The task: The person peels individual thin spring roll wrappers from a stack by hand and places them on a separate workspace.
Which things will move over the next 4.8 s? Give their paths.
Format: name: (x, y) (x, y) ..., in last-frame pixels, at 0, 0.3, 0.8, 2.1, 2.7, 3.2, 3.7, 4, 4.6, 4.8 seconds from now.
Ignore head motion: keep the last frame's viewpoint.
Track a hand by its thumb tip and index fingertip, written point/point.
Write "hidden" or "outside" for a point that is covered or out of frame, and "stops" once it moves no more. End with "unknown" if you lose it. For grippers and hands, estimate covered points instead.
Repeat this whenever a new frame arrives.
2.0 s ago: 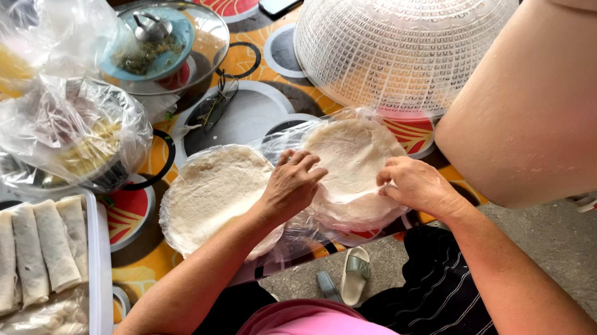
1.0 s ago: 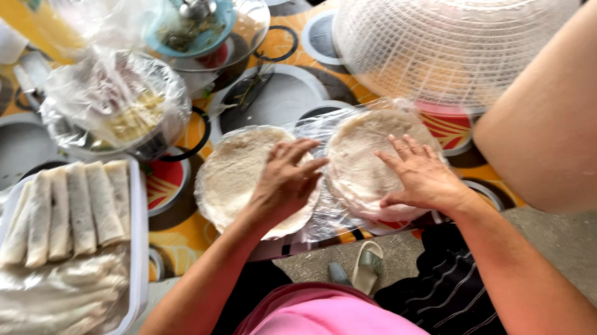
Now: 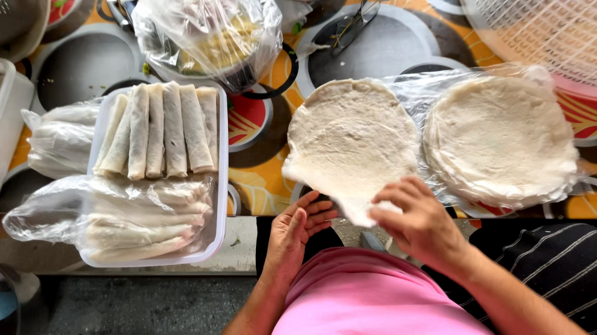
thin round spring roll wrapper: (350, 166) (356, 183) (356, 183) (356, 192) (347, 192) (350, 190) (347, 191) stops
left hand: (305, 209)/(317, 205) (302, 212)/(313, 205) (296, 211)/(304, 206) (295, 216)/(300, 215) (300, 216)/(298, 203) (297, 211)/(303, 208) (292, 209)/(298, 207) (293, 208)/(298, 209) (291, 209)/(296, 207) (295, 206)/(299, 195)
right hand: (377, 223)/(375, 216) (393, 225)/(400, 213) (410, 228)/(398, 232) (429, 220)/(418, 222) (417, 225)/(406, 225) (420, 222)/(411, 223) (420, 224)/(409, 227) (422, 223)/(409, 222) (420, 229)/(410, 232) (414, 232)/(405, 238)

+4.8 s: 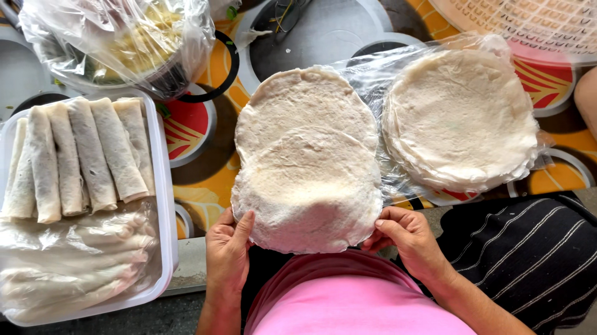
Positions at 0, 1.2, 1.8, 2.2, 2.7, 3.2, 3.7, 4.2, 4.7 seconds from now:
thin round spring roll wrapper: (307, 189) (321, 177) (322, 175) (322, 181) (318, 179) (317, 181) (320, 184) (312, 190) (325, 191)
left hand: (249, 216)/(253, 202) (326, 249)/(331, 238) (306, 237)/(315, 243) (307, 245)/(316, 251) (302, 245)/(311, 250) (301, 247)/(311, 249) (296, 244)/(303, 235) (272, 197)/(274, 202) (332, 232)/(331, 222)
right hand: (379, 222)/(371, 229) (381, 217)/(370, 218) (373, 224)/(362, 227) (378, 224)/(368, 229) (362, 240)/(352, 240) (364, 240)/(354, 242) (365, 248)/(354, 252) (360, 266)/(352, 270) (417, 195)/(369, 200)

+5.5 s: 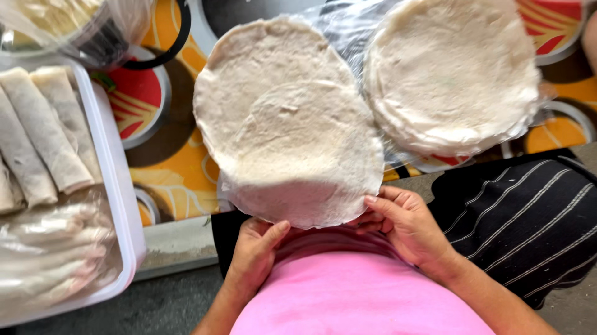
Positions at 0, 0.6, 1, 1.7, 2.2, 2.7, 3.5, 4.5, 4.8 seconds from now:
left hand: (285, 222)/(285, 222) (278, 234)/(284, 222) (267, 231)/(281, 223) (281, 230)/(288, 222) (286, 229)/(288, 223) (281, 230)/(285, 222) (284, 235)/(289, 223) (258, 218)/(263, 211) (262, 224)/(265, 206)
right hand: (371, 197)/(358, 196) (367, 204)/(355, 205) (371, 204)/(358, 203) (309, 234)/(311, 220) (286, 225)/(288, 217) (292, 227)/(291, 215) (287, 241)/(286, 214) (270, 238)/(275, 220) (270, 231)/(277, 219)

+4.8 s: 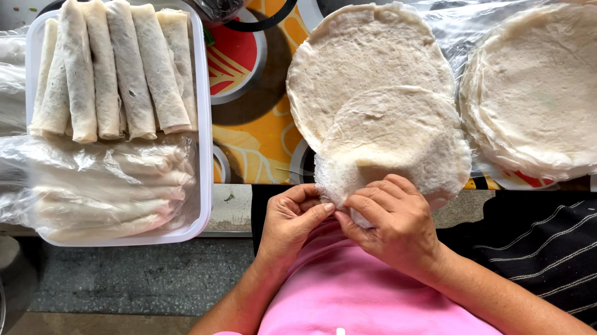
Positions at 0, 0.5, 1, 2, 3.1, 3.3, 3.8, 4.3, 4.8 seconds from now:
thin round spring roll wrapper: (393, 151) (394, 151) (393, 152) (398, 154) (402, 153) (401, 154) (398, 159) (403, 156) (408, 159)
left hand: (328, 205)/(332, 189) (335, 208)/(325, 182) (336, 209)/(323, 173) (339, 214)/(327, 173) (332, 203)/(310, 162) (336, 206)/(320, 164) (334, 205)/(311, 161) (332, 194)/(311, 147) (344, 200)/(343, 155)
right hand: (340, 212)/(350, 202) (344, 211)/(347, 203) (346, 208)/(346, 205) (345, 205)/(349, 204) (353, 210)/(355, 190) (349, 200)/(349, 188) (360, 188)/(357, 181) (360, 185)/(358, 176) (353, 195)/(352, 182)

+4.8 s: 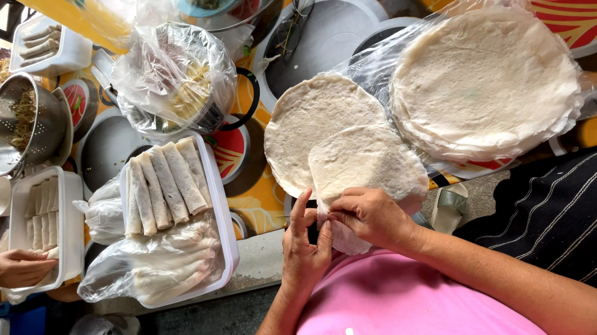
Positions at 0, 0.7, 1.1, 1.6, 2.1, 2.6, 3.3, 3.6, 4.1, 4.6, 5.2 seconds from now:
thin round spring roll wrapper: (368, 177) (368, 178) (373, 176) (379, 169) (370, 191) (373, 198) (340, 120) (338, 125) (352, 156) (359, 165) (359, 170)
left hand: (329, 223)/(306, 189) (318, 210)/(296, 183) (340, 214)/(321, 182) (342, 218)/(312, 179) (330, 202)/(328, 186) (337, 209)/(344, 207) (317, 115)/(327, 111) (349, 149)/(341, 150) (331, 159)/(329, 151) (339, 146)/(343, 144) (343, 139)/(340, 132)
right hand: (332, 217)/(329, 207) (348, 197)/(346, 193) (333, 213)/(331, 196) (348, 194)/(349, 188) (374, 176)/(363, 167) (370, 171)/(368, 164) (343, 98)/(343, 91) (361, 121)/(353, 116) (364, 125)/(361, 121) (351, 129)/(351, 126) (355, 126)/(347, 131)

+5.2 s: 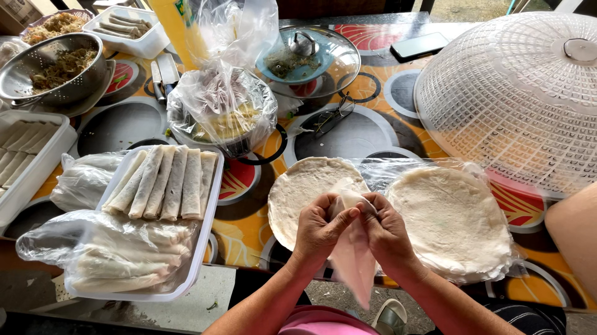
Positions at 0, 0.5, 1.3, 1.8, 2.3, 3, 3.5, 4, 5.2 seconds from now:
thin round spring roll wrapper: (353, 240) (346, 213) (349, 229) (334, 203) (345, 224) (342, 215) (347, 199) (368, 228) (367, 214)
left hand: (352, 211)/(349, 206) (315, 185)/(312, 188) (356, 213)/(346, 192) (305, 169)/(307, 173) (346, 206)/(338, 184) (329, 180)/(328, 185) (335, 171)/(333, 173) (375, 205)/(361, 196) (371, 203)/(363, 180)
right hand: (362, 207)/(354, 208) (383, 202)/(378, 204) (367, 203)/(357, 206) (376, 199)/(367, 202) (366, 214)/(361, 205) (373, 196)/(365, 206) (379, 192)/(372, 187) (377, 197)/(365, 207) (381, 199)/(372, 197)

